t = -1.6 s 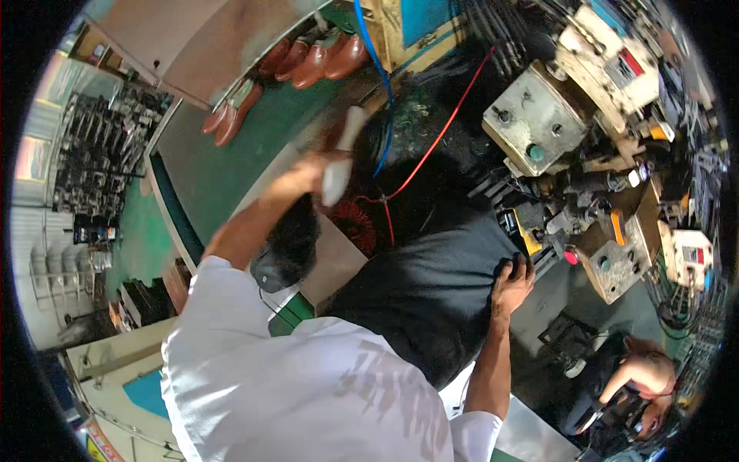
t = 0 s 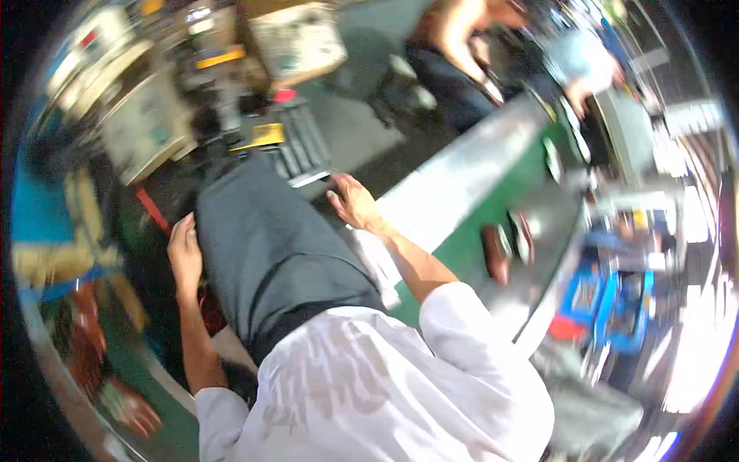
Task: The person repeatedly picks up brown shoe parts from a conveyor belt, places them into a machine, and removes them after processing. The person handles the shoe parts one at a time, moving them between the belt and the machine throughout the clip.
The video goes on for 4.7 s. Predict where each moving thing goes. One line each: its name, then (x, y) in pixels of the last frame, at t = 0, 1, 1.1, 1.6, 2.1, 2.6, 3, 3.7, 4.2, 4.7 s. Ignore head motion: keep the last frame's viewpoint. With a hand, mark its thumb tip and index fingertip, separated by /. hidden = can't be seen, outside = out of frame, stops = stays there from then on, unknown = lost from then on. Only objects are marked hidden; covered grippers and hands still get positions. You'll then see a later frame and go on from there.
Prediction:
brown shoe with white insole: (497, 254) (488, 263) (486, 266) (402, 224) (255, 232) (262, 230) (279, 221) (256, 182) (263, 193) (202, 10)
left hand: (189, 234)/(191, 219) (335, 221)/(337, 213) (337, 221)/(339, 213) (365, 178)/(366, 148) (251, 199)/(245, 165) (312, 260)/(271, 183) (295, 247)/(293, 212) (243, 149)/(250, 125) (243, 164)/(243, 162) (241, 181)/(235, 174)
right hand: (334, 198)/(338, 179) (467, 267)/(476, 273) (465, 269)/(474, 276) (417, 213)/(378, 211) (293, 254)/(294, 213) (278, 238)/(291, 177) (277, 236)/(290, 184) (282, 213)/(285, 168) (304, 248)/(276, 216) (223, 57)/(215, 19)

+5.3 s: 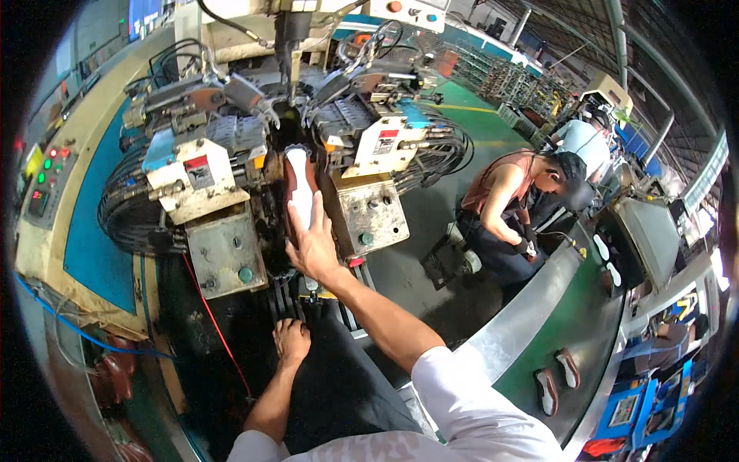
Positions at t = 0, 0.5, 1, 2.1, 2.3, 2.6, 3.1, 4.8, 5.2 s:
brown shoe with white insole: (300, 191) (291, 162) (287, 140) (292, 144) stops
brown shoe with white insole: (546, 392) (546, 392) (546, 392) (546, 392) (546, 392) (549, 389) (516, 412) (355, 369) (351, 361)
left hand: (304, 328)/(301, 324) (296, 332)/(293, 329) (301, 334)/(299, 329) (289, 323)/(287, 317) (268, 318)/(269, 312) (227, 330)/(226, 320) (362, 349)/(364, 338) (367, 387)/(359, 339) (331, 330)/(324, 322)
right hand: (292, 245)/(293, 202) (277, 217)/(281, 175) (275, 179)/(277, 138) (494, 442)/(504, 433) (525, 430)/(536, 419) (532, 409)/(549, 391) (498, 421)/(508, 416) (347, 377)/(359, 331) (362, 402)/(350, 377)

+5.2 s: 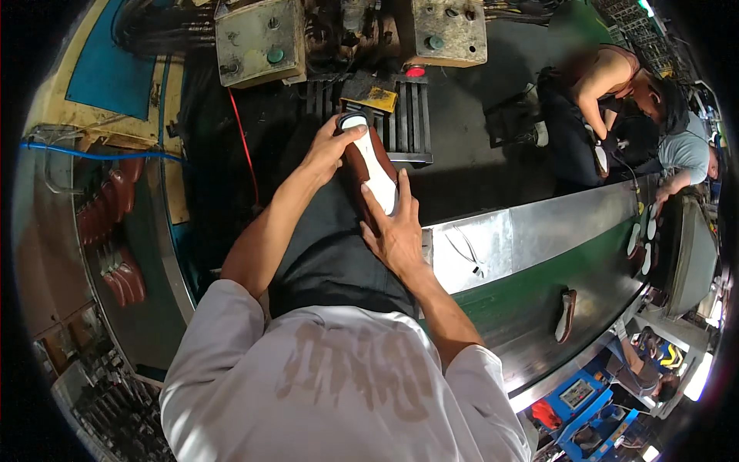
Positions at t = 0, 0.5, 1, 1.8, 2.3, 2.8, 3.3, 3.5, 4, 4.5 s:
brown shoe with white insole: outside outside outside (304, 153) (312, 145) (315, 144) (194, 195) (141, 238) (143, 272) hidden
brown shoe with white insole: (371, 165) (419, 128) outside outside outside outside outside stops
left hand: (360, 126)/(356, 118) (306, 31)/(308, 31) outside (298, 166)/(291, 141) (303, 165)/(299, 144) (305, 164)/(302, 142) (193, 199)/(191, 195) (162, 244)/(139, 243) (160, 278)/(144, 257) (150, 277)/(137, 262)
right hand: (370, 228)/(365, 188) (407, 194)/(412, 160) (408, 37)/outside (343, 9)/outside outside outside (391, 51)/(383, 29) (423, 149)/(418, 148) (442, 153)/(441, 151) (484, 207)/(481, 204)

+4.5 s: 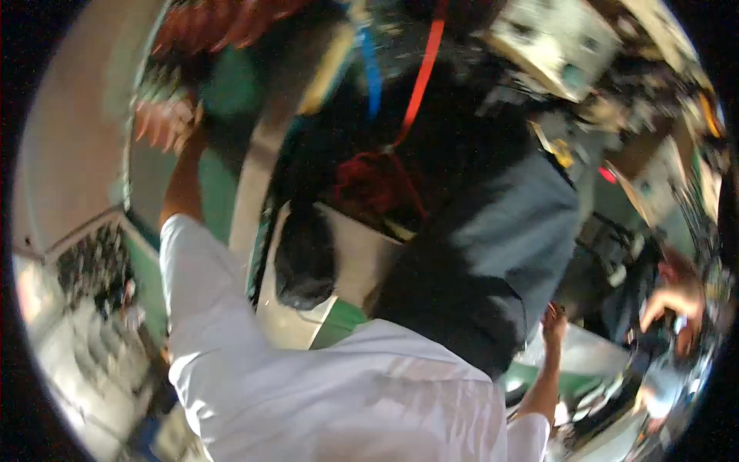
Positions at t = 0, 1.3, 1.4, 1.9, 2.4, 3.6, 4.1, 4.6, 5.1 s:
brown shoe with white insole: hidden (510, 406) (508, 403) (504, 393) (487, 385) (560, 299) (580, 278) (574, 281) (690, 184)
left hand: (203, 126)/(197, 101) (570, 289)/(570, 290) (570, 274)/(569, 274) (553, 228)/(551, 231) (562, 314)/(563, 315) (557, 336)/(593, 337) (591, 321)/(617, 305) (599, 209)/(596, 203) (702, 150)/(692, 121)
right hand: (553, 306)/(551, 299) (495, 397)/(505, 403) (498, 397)/(509, 399) (494, 387)/(503, 391) (481, 373)/(482, 382) (537, 281)/(583, 285) (555, 285)/(599, 277) (539, 307)/(571, 294) (680, 223)/(705, 214)

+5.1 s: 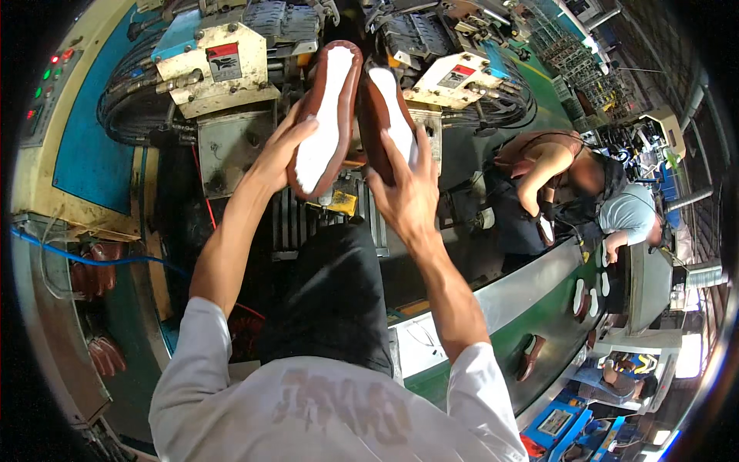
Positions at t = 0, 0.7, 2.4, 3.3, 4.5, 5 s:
brown shoe with white insole: (324, 120) (223, 306) (197, 294) (132, 349) hidden hidden
brown shoe with white insole: (388, 121) (344, 94) (347, 47) stops
left hand: (316, 118)/(321, 97) (208, 318)/(217, 296) (195, 304)/(182, 290) (134, 337)/(120, 331) (155, 321)/(145, 311) (316, 293)/(321, 285)
right hand: (376, 173)/(387, 133) (316, 136)/(333, 96) (362, 198)/(367, 170) (403, 235)/(400, 231) (339, 261)/(354, 236) (346, 263)/(360, 240)

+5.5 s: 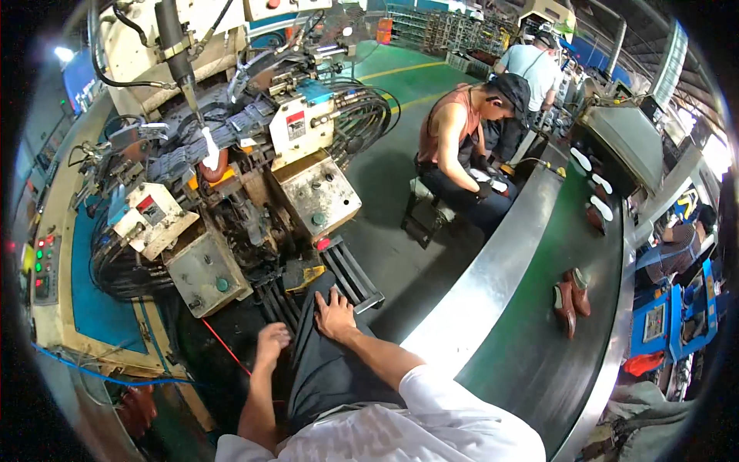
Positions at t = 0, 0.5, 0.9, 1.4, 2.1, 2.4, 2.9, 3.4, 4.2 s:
brown shoe with white insole: (212, 156) (212, 156) (228, 187) (220, 203) (193, 392) (173, 445) (175, 461) hidden hidden
left hand: (280, 335)/(284, 326) (194, 219)/(196, 216) (210, 192)/(222, 199) (221, 207)/(214, 191) (211, 388)/(189, 386) (208, 456)/(182, 443) outside/(171, 449) (203, 399)/(200, 389) (383, 348)/(388, 343)
right hand: (316, 316)/(319, 292) (316, 314)/(318, 291) (320, 312)/(322, 290) (322, 311)/(325, 289) (328, 306)/(328, 285) (329, 303)/(330, 282) (341, 305)/(341, 283) (321, 317)/(323, 293) (509, 416)/(512, 422)

